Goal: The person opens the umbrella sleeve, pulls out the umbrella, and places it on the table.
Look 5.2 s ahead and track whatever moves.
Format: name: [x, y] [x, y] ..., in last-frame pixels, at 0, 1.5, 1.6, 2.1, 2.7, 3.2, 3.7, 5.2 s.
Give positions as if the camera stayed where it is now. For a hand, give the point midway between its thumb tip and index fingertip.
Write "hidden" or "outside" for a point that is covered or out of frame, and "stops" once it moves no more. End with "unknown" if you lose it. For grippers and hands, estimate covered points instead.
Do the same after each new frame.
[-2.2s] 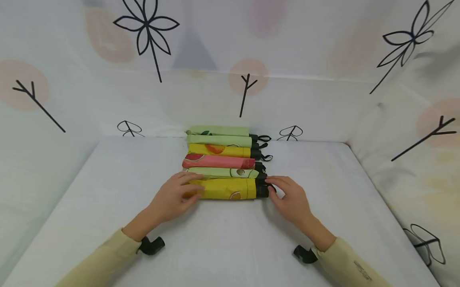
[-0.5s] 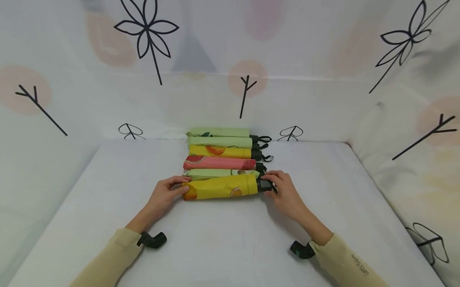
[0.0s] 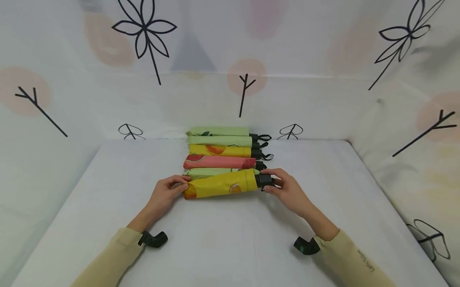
black and pink folded umbrella: [264, 180] [270, 182] [272, 182] [273, 184] [274, 184] [276, 185] [279, 185] [286, 183]
right hand: [269, 182] [275, 183] [278, 184] [278, 187] [282, 186] [285, 186] [290, 186] [321, 181]

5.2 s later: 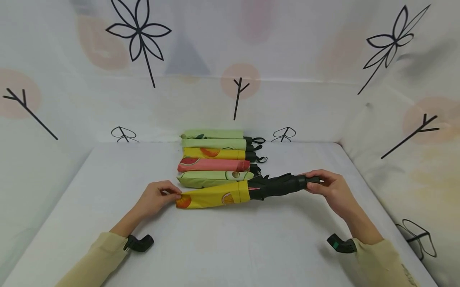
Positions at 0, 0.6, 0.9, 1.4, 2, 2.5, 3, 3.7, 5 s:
black and pink folded umbrella: [280, 185] [285, 185] [287, 184] [289, 184] [293, 183] [296, 183] [305, 185] [313, 191] [314, 196]
right hand: [314, 182] [323, 181] [326, 181] [330, 181] [338, 180] [344, 180] [353, 182] [362, 189] [353, 195]

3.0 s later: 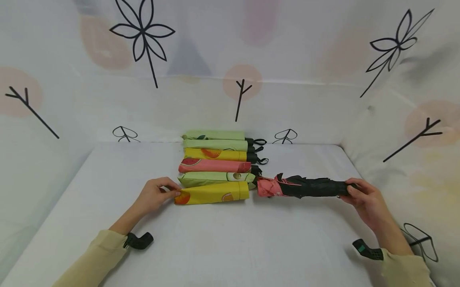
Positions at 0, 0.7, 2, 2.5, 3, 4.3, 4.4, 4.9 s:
black and pink folded umbrella: [306, 187] [315, 193] [316, 199] stops
left hand: [186, 193] [188, 192] [189, 192] [189, 190] [185, 181] [194, 175] [195, 176] [195, 180]
right hand: [355, 185] [364, 192] [354, 198] [355, 195] [345, 185] [269, 180] [268, 181] [263, 182]

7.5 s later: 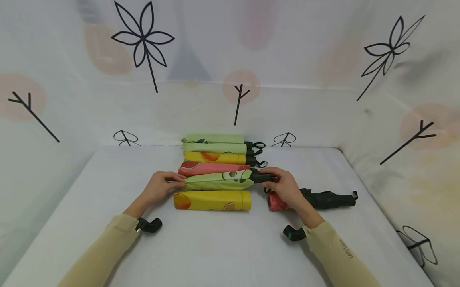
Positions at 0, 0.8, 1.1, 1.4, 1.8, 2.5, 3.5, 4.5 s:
black and yellow folded umbrella: [262, 176] [264, 173] [265, 173] [265, 172] [267, 171] [270, 169] [277, 168] [287, 166]
right hand: [267, 179] [273, 174] [274, 173] [278, 171] [284, 168] [288, 165] [305, 160] [326, 156]

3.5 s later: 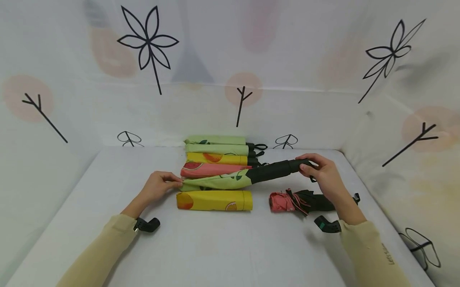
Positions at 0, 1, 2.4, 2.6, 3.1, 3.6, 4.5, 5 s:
black and yellow folded umbrella: [279, 169] [288, 167] [301, 165] [305, 168] [311, 174] [314, 180] [314, 186] [311, 186]
right hand: [306, 162] [327, 157] [350, 159] [353, 161] [359, 169] [360, 174] [349, 183] [343, 187]

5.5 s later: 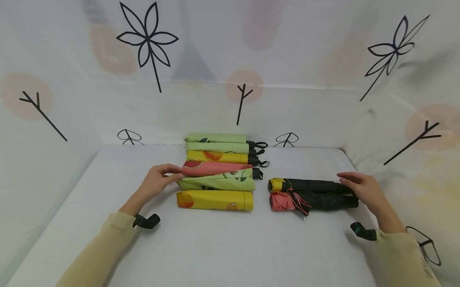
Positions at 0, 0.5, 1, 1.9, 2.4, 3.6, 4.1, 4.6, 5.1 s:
black folded umbrella: [257, 173] [257, 173] [257, 173] [257, 171] [258, 171] [259, 169] [259, 164] [260, 162] [262, 161]
left hand: [189, 174] [189, 165] [195, 164] [196, 167] [196, 167] [194, 169] stops
right hand: [347, 177] [325, 167] [287, 165] [260, 171] [261, 173] [265, 169] [266, 164] [271, 160] [278, 156]

